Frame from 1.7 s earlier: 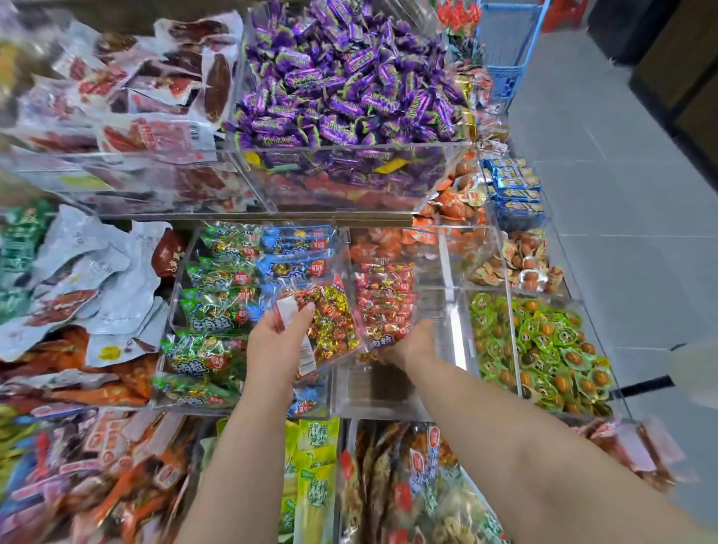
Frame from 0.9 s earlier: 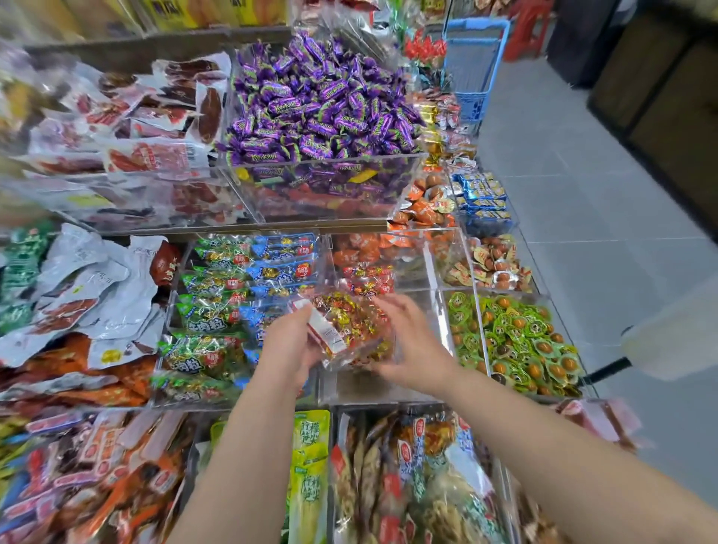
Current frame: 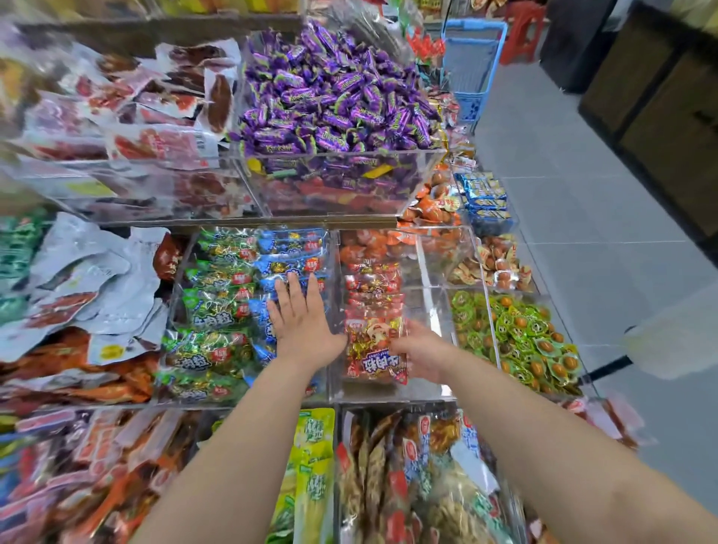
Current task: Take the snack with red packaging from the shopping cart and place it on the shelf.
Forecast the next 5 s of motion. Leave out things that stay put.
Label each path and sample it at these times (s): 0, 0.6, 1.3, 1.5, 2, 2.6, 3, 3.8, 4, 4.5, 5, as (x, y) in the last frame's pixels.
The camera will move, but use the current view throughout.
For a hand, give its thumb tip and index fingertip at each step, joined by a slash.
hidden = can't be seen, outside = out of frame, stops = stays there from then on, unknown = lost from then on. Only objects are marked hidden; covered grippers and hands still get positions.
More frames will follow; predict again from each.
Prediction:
left hand: (343, 333)/(306, 274) (342, 333)/(307, 274) (341, 332)/(308, 275) (341, 331)/(308, 275) (341, 332)/(309, 275) (342, 332)/(309, 274) (341, 332)/(310, 274) (494, 494)/(505, 512) outside outside outside
right hand: (388, 353)/(387, 329) (378, 355)/(371, 353) (368, 381)/(375, 361) (357, 363)/(376, 345) (361, 366)/(397, 342) (410, 286)/(388, 301) (404, 271)/(381, 287) (588, 539)/outside outside outside outside

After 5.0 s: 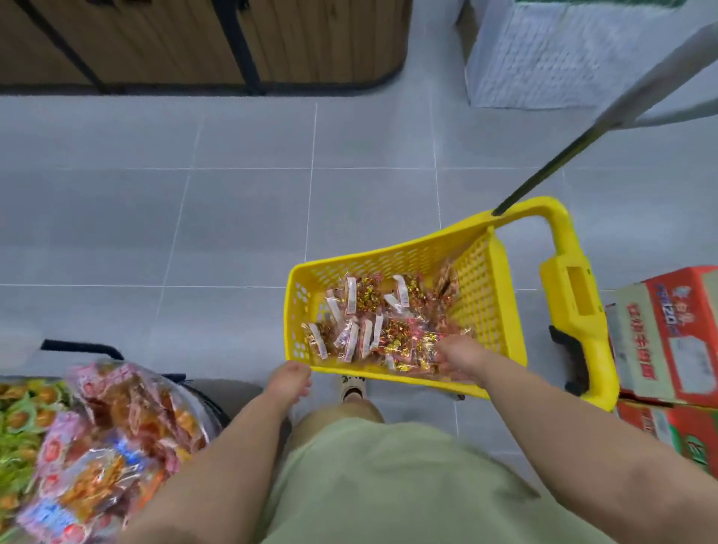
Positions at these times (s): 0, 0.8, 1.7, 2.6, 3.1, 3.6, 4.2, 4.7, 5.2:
red beef snack packet: (417, 342) (399, 332) (382, 313) (411, 329) (362, 321) (343, 328) (321, 323) (265, 396) outside
red beef snack packet: (323, 339) (323, 339) (323, 339) (332, 347) (339, 346) (332, 350) (313, 340) (265, 405) outside
red beef snack packet: hidden (408, 314) (408, 314) (408, 314) (408, 314) (406, 315) (393, 313) (342, 329) (194, 462)
left hand: (307, 374)/(308, 380) (295, 308)/(298, 315) (324, 298)/(316, 294) (335, 325)/(331, 321) (358, 312)/(350, 313) (338, 317)/(329, 315) (320, 311)/(311, 311) (257, 386)/(244, 388) outside
right hand: (439, 350)/(439, 354) (391, 329)/(427, 336) (389, 304)/(397, 304) (411, 328)/(419, 329) (363, 317)/(367, 322) (411, 290)/(407, 298) (392, 318)/(396, 315) (339, 321)/(332, 326) (162, 476)/(155, 476)

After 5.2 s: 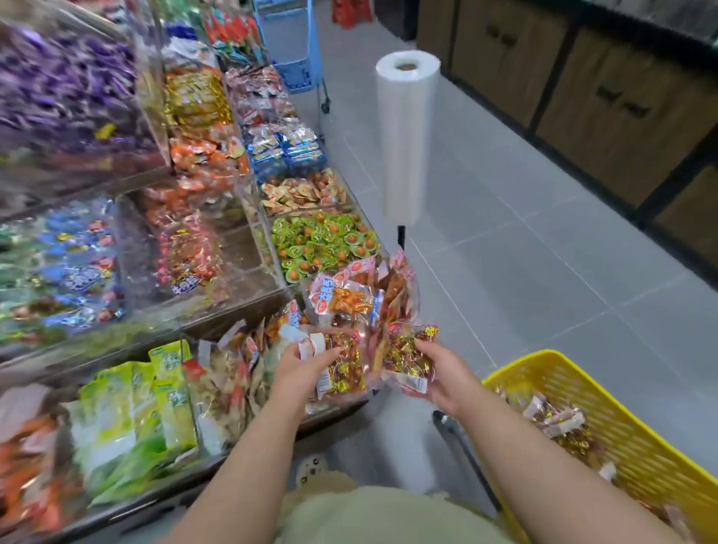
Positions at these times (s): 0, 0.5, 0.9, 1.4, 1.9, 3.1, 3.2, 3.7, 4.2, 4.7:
red beef snack packet: (335, 362) (192, 320) (139, 294) (91, 255) (77, 254) (91, 257) (91, 256) (100, 254) (139, 238) (219, 245)
red beef snack packet: (326, 370) hidden hidden hidden hidden hidden hidden hidden (115, 252) (113, 253)
red beef snack packet: (406, 358) (226, 316) (202, 290) (201, 253) (199, 288) (195, 299) stops
left hand: (338, 344)/(320, 341) (190, 303)/(183, 300) (141, 276)/(133, 273) (71, 233)/(70, 243) (67, 237)/(63, 245) (74, 240)/(78, 248) (75, 240)/(79, 248) (86, 239)/(83, 245) (111, 221)/(116, 231) (104, 234)/(88, 233)
right hand: (405, 343)/(397, 339) (228, 298)/(208, 307) (197, 282)/(206, 292) (192, 251)/(232, 244) (195, 290)/(221, 264) (189, 254)/(207, 273) (188, 254)/(205, 273) (189, 239)/(203, 266) (131, 240)/(145, 228) (215, 233)/(224, 232)

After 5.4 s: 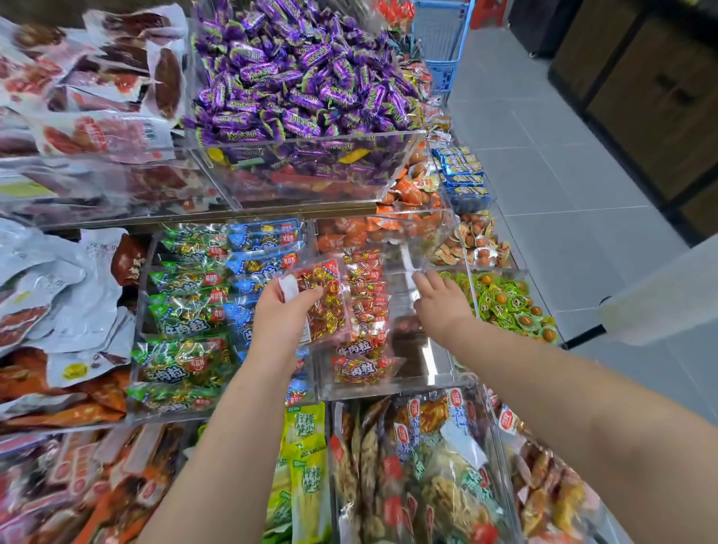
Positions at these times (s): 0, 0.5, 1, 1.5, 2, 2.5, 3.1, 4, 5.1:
red beef snack packet: (422, 298) (406, 278) (398, 275) (399, 267) (400, 256) hidden hidden hidden hidden
red beef snack packet: (319, 302) (301, 278) (302, 274) (302, 277) (348, 279) (394, 247) (406, 265) (403, 264) (463, 336)
left hand: (324, 284)/(307, 274) (309, 262)/(290, 255) (310, 258)/(294, 250) (299, 262)/(291, 257) (321, 262)/(314, 263) (319, 263)/(300, 259) (322, 306)/(285, 253) (322, 301)/(285, 252) outside
right hand: (429, 319)/(418, 302) (419, 254)/(416, 244) (405, 289)/(393, 258) (404, 273)/(402, 264) (395, 258)/(367, 221) (395, 262)/(396, 249) (414, 286)/(405, 283) (401, 280)/(395, 248) outside

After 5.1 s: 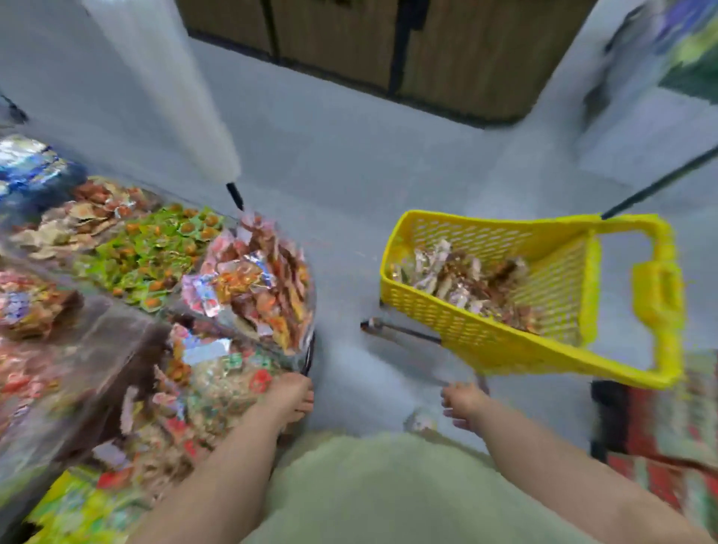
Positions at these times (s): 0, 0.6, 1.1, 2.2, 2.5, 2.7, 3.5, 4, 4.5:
red beef snack packet: hidden hidden hidden (464, 266) (477, 252) (459, 254) (438, 271) (452, 267) (442, 279)
red beef snack packet: hidden hidden hidden (514, 267) (514, 267) (514, 267) (527, 274) (483, 270) (456, 270)
left hand: (312, 387)/(316, 389) (414, 335)/(417, 339) (412, 240)/(409, 244) (395, 235)/(396, 241) (405, 231)/(393, 230) (448, 235)/(436, 233) (442, 264)/(434, 258) (461, 245)/(457, 260) (459, 262)/(441, 261)
right hand: (447, 398)/(449, 397) (537, 362)/(539, 362) (506, 283)/(498, 289) (461, 267)/(470, 270) (480, 254)/(479, 255) (469, 255)/(465, 259) (522, 275)/(524, 281) (489, 266)/(486, 267) (494, 250)/(520, 269)

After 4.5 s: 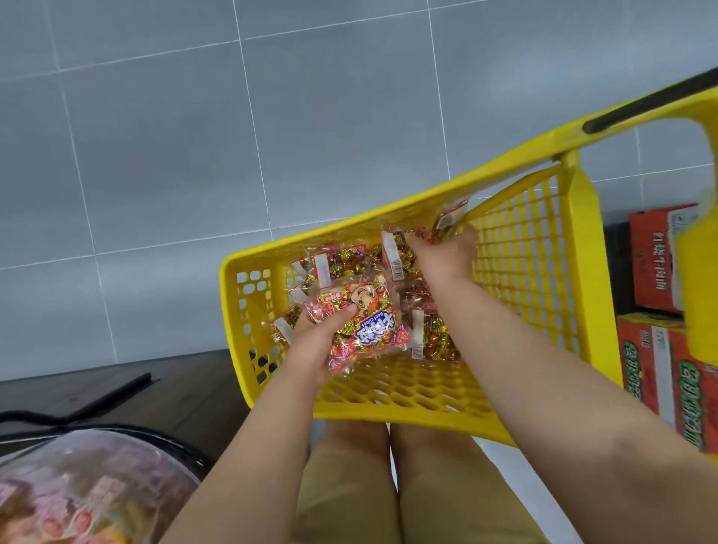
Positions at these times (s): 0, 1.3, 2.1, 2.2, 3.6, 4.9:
red beef snack packet: (346, 348) outside outside outside outside outside
red beef snack packet: (359, 316) outside outside outside outside outside
red beef snack packet: (447, 222) (118, 458) outside outside outside outside
left hand: (357, 307)/(333, 292) outside outside outside outside outside
right hand: (405, 229)/(458, 227) (119, 526)/(82, 499) outside outside outside outside

